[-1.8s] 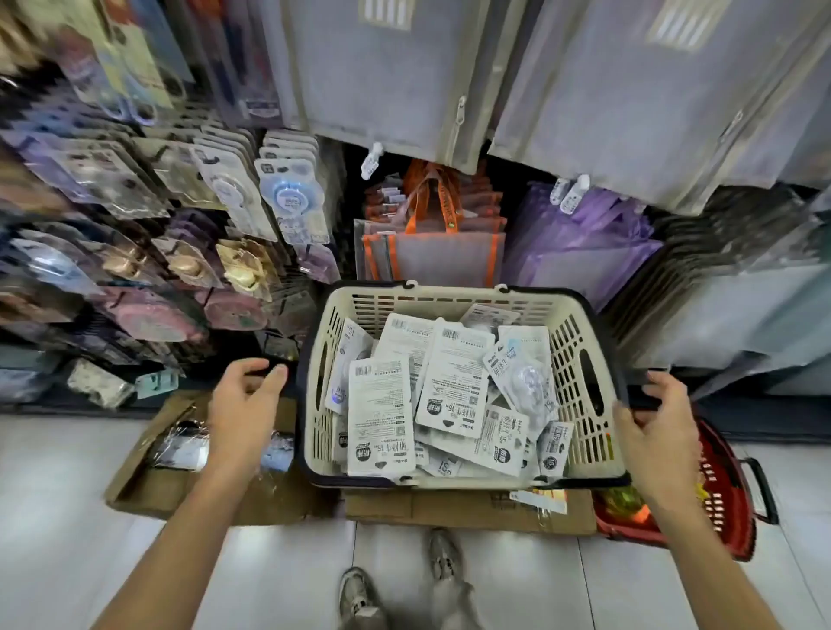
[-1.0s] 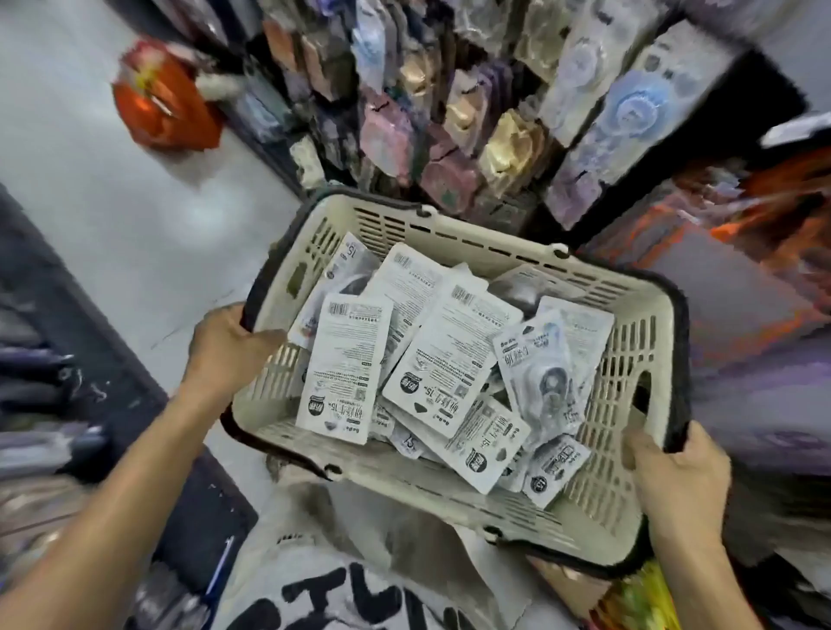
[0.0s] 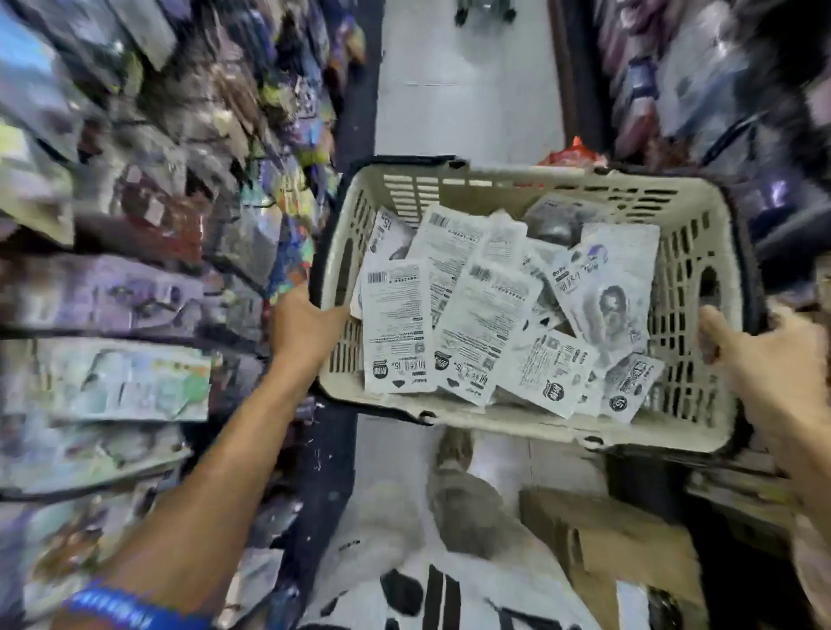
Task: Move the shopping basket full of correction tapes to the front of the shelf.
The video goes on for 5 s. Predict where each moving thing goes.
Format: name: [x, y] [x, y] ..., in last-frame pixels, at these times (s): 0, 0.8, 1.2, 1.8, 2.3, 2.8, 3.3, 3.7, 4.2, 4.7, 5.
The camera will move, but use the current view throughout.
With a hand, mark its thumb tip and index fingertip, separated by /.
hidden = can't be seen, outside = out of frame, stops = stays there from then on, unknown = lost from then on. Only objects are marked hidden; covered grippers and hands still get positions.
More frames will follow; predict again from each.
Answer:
beige shopping basket: [535, 307] outside outside outside outside outside outside outside [445, 7] outside outside
left hand: [347, 305]/[342, 301] outside outside outside outside outside outside outside [482, 40]/[486, 41] [480, 28]/[485, 26] outside
right hand: [703, 304]/[707, 315] outside outside outside outside outside outside outside outside outside outside

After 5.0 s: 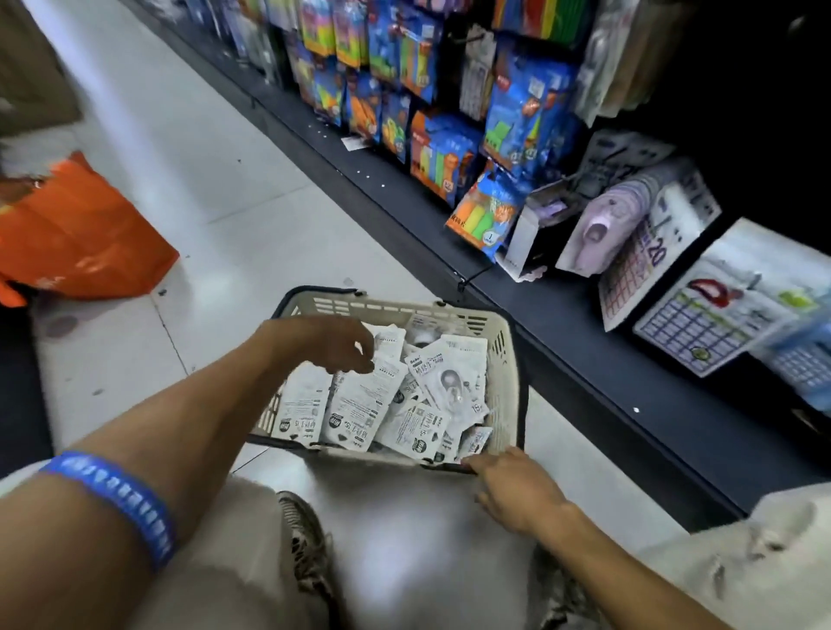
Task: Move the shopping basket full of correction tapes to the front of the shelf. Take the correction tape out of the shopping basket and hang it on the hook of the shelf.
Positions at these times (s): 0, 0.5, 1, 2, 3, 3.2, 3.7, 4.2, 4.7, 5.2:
beige shopping basket: [390, 379] [563, 175] stops
white correction tape pack: [364, 405] [364, 405] [364, 405] [516, 488] [564, 452] [579, 446] [748, 252] outside [660, 9] outside
white correction tape pack: [303, 403] [303, 403] [303, 403] [448, 487] [492, 442] [483, 413] [532, 285] [510, 164] [497, 155] [620, 202]
white correction tape pack: [384, 344] [384, 344] [384, 344] [474, 410] [512, 350] [511, 327] [550, 155] [427, 61] [414, 41] [433, 159]
left hand: [368, 367]/[366, 365] [414, 463]/[414, 440] [422, 481]/[419, 449] [475, 449]/[460, 420] [534, 413]/[516, 378] [540, 382]/[521, 355] [605, 222]/[608, 210] [554, 69]/[536, 67] [535, 55]/[518, 41] [556, 174]/[618, 86]
right hand: [472, 493]/[476, 470] outside/[608, 590] [534, 502]/[547, 499] [507, 445]/[528, 434] [558, 397]/[536, 396] [566, 376]/[543, 374] [718, 163]/[671, 240] [697, 132]/[664, 32] [653, 127]/[622, 39] [650, 63]/[580, 136]

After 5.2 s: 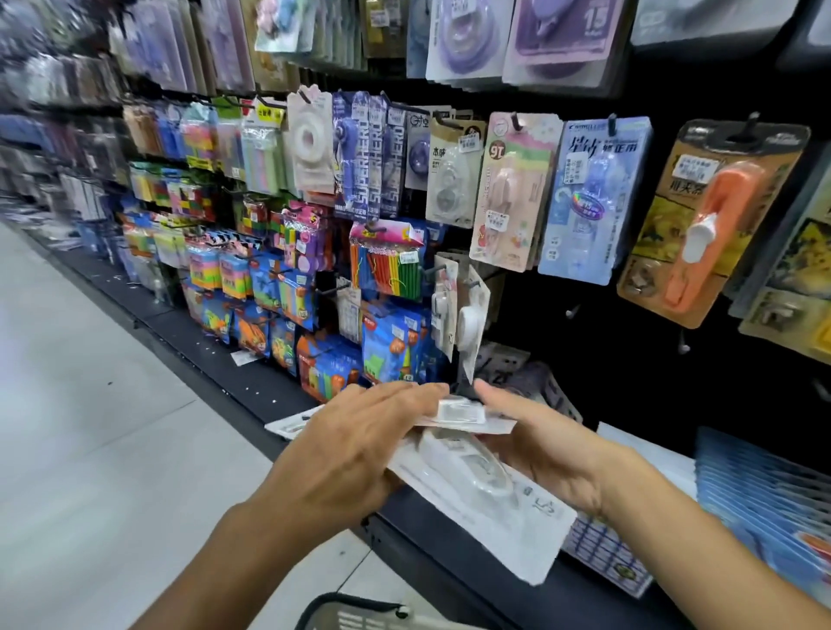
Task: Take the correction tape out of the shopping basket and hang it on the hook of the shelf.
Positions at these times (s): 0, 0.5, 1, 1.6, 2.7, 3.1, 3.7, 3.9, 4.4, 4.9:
white correction tape pack: [461, 416] [471, 354] [485, 330] [493, 320] hidden hidden hidden hidden hidden hidden
white correction tape pack: [478, 494] [435, 473] [439, 465] [440, 444] [459, 326] [464, 328] hidden hidden hidden hidden
white correction tape pack: [299, 423] [277, 377] [276, 393] [273, 399] [354, 393] [371, 389] [466, 332] stops
left hand: [409, 470]/[438, 406] [363, 429]/[376, 377] [365, 449]/[385, 392] [339, 451]/[365, 406] [345, 432]/[395, 394] [344, 422]/[393, 385] [370, 424]/[382, 372] [376, 421]/[387, 372] [351, 593]/[374, 541] outside
right hand: [461, 384]/[426, 425] [491, 355]/[473, 366] [490, 354]/[489, 354] [450, 414]/[435, 449] [486, 341]/[480, 341] [470, 351]/[489, 353] [485, 363]/[477, 350] [483, 364]/[476, 366] [477, 559]/[476, 538] outside

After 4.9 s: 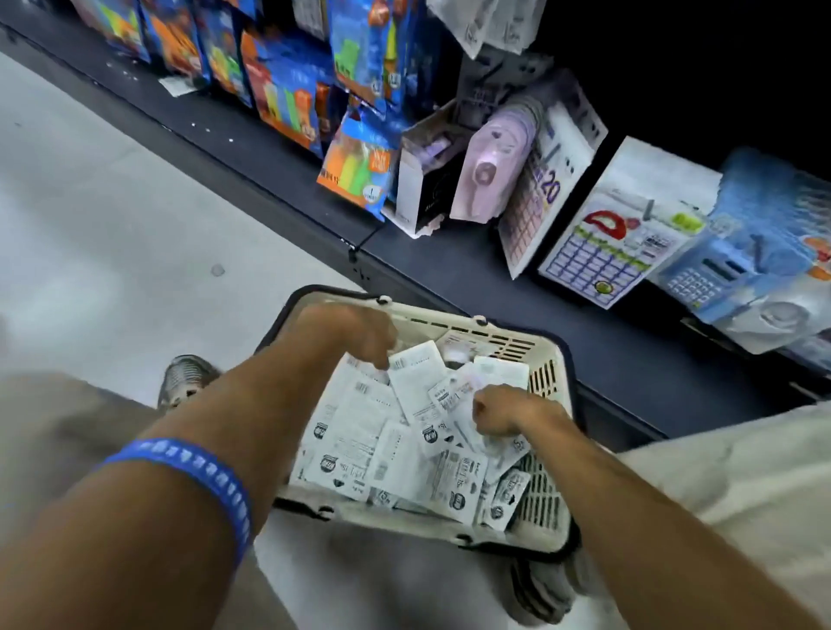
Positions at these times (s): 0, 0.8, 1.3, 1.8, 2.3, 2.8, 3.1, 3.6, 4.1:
white correction tape pack: [426, 470] [426, 470] [357, 420] [333, 343] [318, 232] outside outside outside outside
white correction tape pack: hidden hidden hidden hidden [312, 325] [403, 25] [408, 130] outside outside
white correction tape pack: hidden hidden hidden hidden hidden hidden hidden [403, 137] [295, 84]
left hand: [392, 357]/[393, 341] [334, 434]/[334, 396] [333, 379]/[314, 351] [332, 383]/[335, 365] [331, 246]/[366, 275] [385, 114]/outside [368, 89]/[428, 1] outside outside
right hand: [479, 418]/[474, 412] [459, 474]/[454, 445] [421, 454]/[434, 426] [403, 412]/[392, 396] [362, 305]/[361, 310] [450, 76]/[400, 131] outside/[354, 32] outside outside

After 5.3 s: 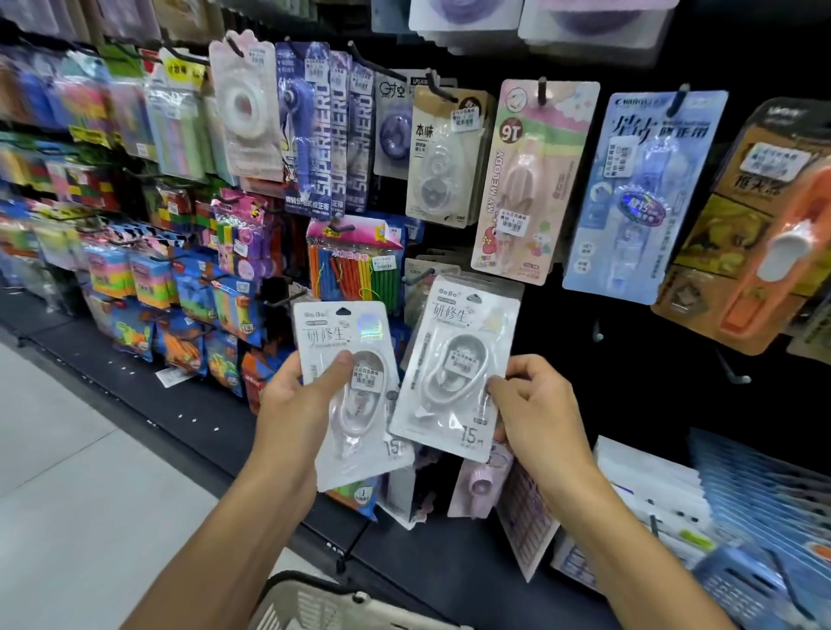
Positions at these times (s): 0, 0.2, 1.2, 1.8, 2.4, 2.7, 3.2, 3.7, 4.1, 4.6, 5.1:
white correction tape pack: [353, 392] [342, 384] [451, 366] [460, 347] stops
left hand: [350, 355]/[352, 341] [339, 352]/[341, 337] [347, 358]/[348, 346] [363, 490]/[352, 443] outside outside outside outside outside outside outside
right hand: [492, 376]/[491, 378] [493, 368]/[486, 362] [472, 386]/[474, 363] [474, 436]/[489, 382] outside outside outside outside outside outside outside

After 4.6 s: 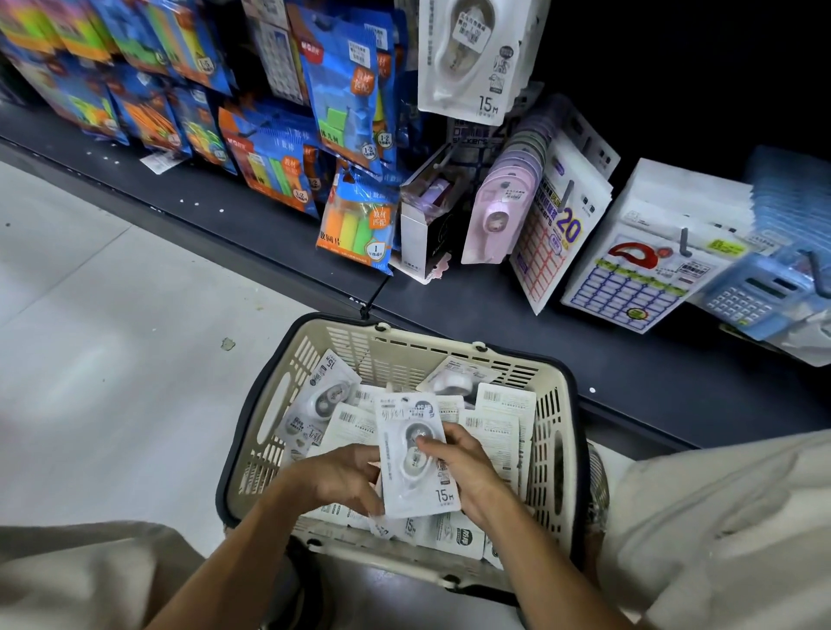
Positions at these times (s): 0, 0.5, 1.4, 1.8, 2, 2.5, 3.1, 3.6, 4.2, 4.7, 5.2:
white correction tape pack: [396, 468] [389, 501] [326, 437] hidden hidden hidden hidden hidden hidden hidden hidden
white correction tape pack: [417, 452] [393, 438] [352, 428] hidden hidden hidden hidden hidden hidden hidden hidden
white correction tape pack: [491, 442] [490, 450] [447, 379] [361, 437] [345, 440] [334, 437] [335, 443] hidden hidden hidden hidden
white correction tape pack: hidden [409, 440] [409, 440] [409, 440] [403, 431] [362, 411] [350, 455] [372, 370] [376, 411] [336, 202] [315, 42]
white correction tape pack: hidden hidden hidden [503, 434] [503, 434] [503, 434] [503, 434] [501, 422] [509, 380] [517, 184] outside
left hand: [385, 510]/[411, 480] [403, 454]/[394, 438] [360, 441]/[346, 409] [380, 426]/[369, 414] [365, 424]/[349, 413] [373, 427]/[369, 424] [381, 423]/[380, 416] [344, 389]/[377, 389] [399, 357]/[374, 332] [403, 198]/[375, 135] [367, 84]/[343, 48]
right hand: [411, 445]/[418, 432] [475, 446]/[463, 407] [467, 386]/[456, 388] [405, 434]/[415, 453] [426, 448]/[441, 453] [428, 410]/[421, 405] [439, 415]/[428, 400] [477, 439]/[502, 430] [533, 356]/[531, 350] [551, 51]/[543, 64] outside

